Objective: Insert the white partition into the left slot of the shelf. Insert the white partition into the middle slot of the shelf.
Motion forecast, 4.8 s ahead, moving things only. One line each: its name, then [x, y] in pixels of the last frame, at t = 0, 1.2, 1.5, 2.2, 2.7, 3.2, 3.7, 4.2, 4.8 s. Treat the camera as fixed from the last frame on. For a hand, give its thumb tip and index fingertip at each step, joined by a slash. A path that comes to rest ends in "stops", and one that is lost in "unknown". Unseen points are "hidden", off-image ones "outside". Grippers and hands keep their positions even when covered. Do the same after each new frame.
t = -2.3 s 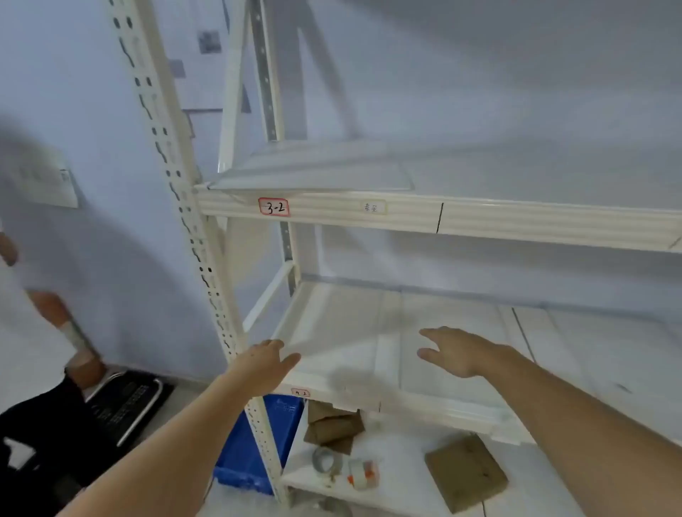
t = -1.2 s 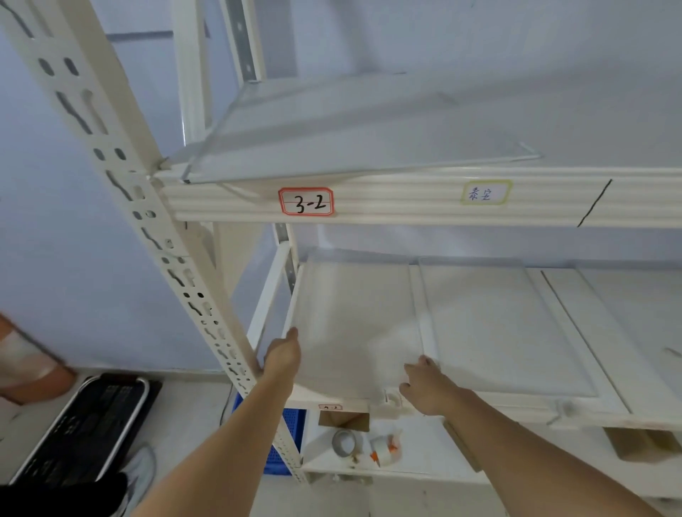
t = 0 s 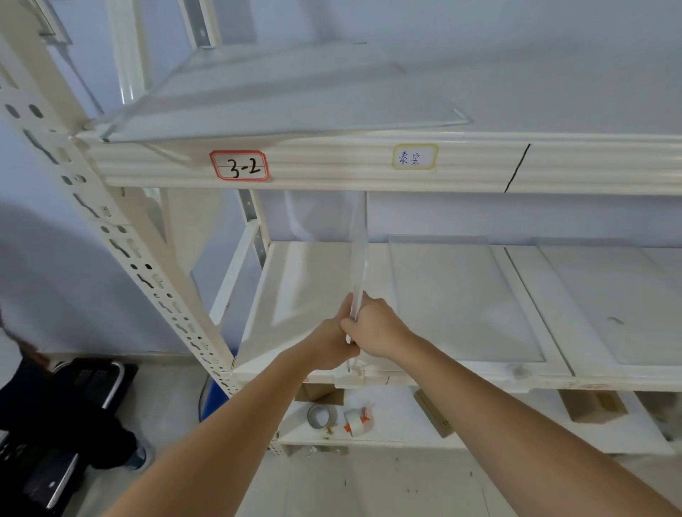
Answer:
translucent white partition panel: [358, 267] [355, 267] [354, 266] [392, 277] stops
translucent white partition panel: [460, 298] [460, 298] [460, 298] [460, 298] [460, 298] [460, 298] [460, 298] [483, 297] [543, 274]
left hand: [357, 343]/[355, 290] [353, 335]/[353, 336] [351, 350]/[355, 355] [335, 376]/[341, 395] [351, 374]/[358, 385] [379, 381]/[384, 404] [452, 341]/[427, 323] [449, 298]/[447, 312] [565, 355]/[532, 298]
right hand: [347, 318]/[351, 308] [344, 299]/[353, 320] [347, 318]/[350, 340] [354, 380]/[351, 402] [363, 370]/[352, 384] [405, 373]/[395, 389] [516, 343]/[519, 334] [521, 362]/[532, 343] [552, 324]/[553, 337]

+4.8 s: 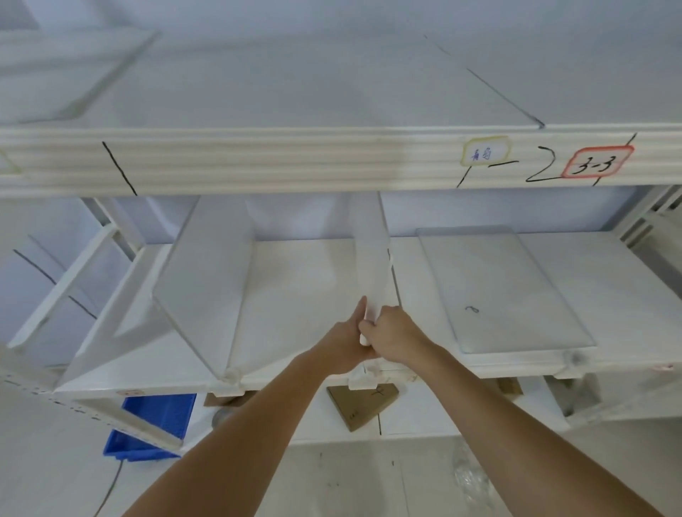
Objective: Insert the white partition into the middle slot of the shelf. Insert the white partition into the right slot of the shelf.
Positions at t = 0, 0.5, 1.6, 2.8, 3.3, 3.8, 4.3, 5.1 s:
translucent white partition panel: [372, 269] [373, 270] [424, 276] stops
translucent white partition panel: [498, 290] [498, 290] [498, 290] [498, 290] [498, 290] [498, 290] [503, 282] [558, 261]
left hand: [384, 351]/[365, 293] [381, 357]/[365, 299] [349, 369]/[359, 390] [413, 366]/[392, 377] [416, 378]/[404, 391] [486, 348]/[462, 336] [485, 305]/[499, 306] [628, 323]/[590, 302]
right hand: [364, 321]/[370, 334] [369, 329]/[378, 345] [367, 368]/[356, 389] [421, 370]/[410, 376] [474, 377]/[474, 387] [530, 361]/[538, 341] [547, 339]/[560, 327] [651, 293]/[638, 305]

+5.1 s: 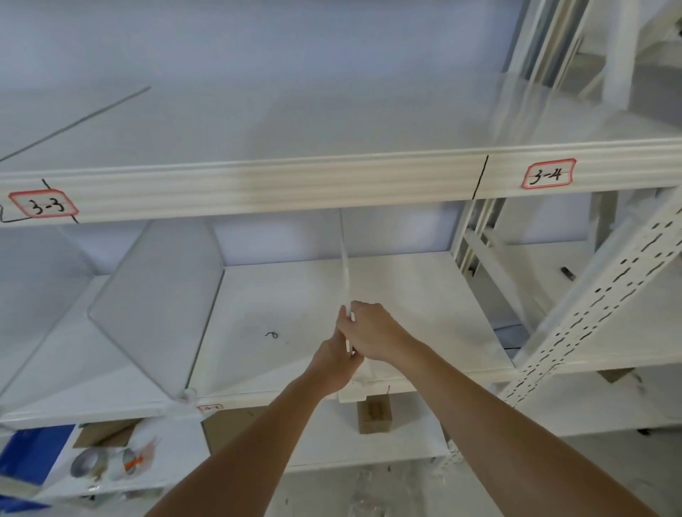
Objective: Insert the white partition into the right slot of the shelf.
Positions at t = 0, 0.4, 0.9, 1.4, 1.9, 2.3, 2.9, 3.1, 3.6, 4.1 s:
left hand: [362, 343]/[347, 322] [366, 346]/[355, 325] [364, 344]/[353, 324] [368, 346]/[357, 322] [356, 350]/[353, 338] [360, 359]/[353, 354] [333, 399]/[331, 417] [341, 383]/[340, 403] [353, 377]/[360, 394] [387, 377]/[392, 387]
right hand: [342, 313]/[348, 324] [353, 312]/[357, 329] [348, 315]/[352, 334] [352, 314]/[356, 335] [350, 309]/[353, 324] [349, 321]/[352, 337] [370, 401]/[364, 414] [361, 378]/[352, 393] [365, 383]/[360, 385] [399, 378]/[387, 386]

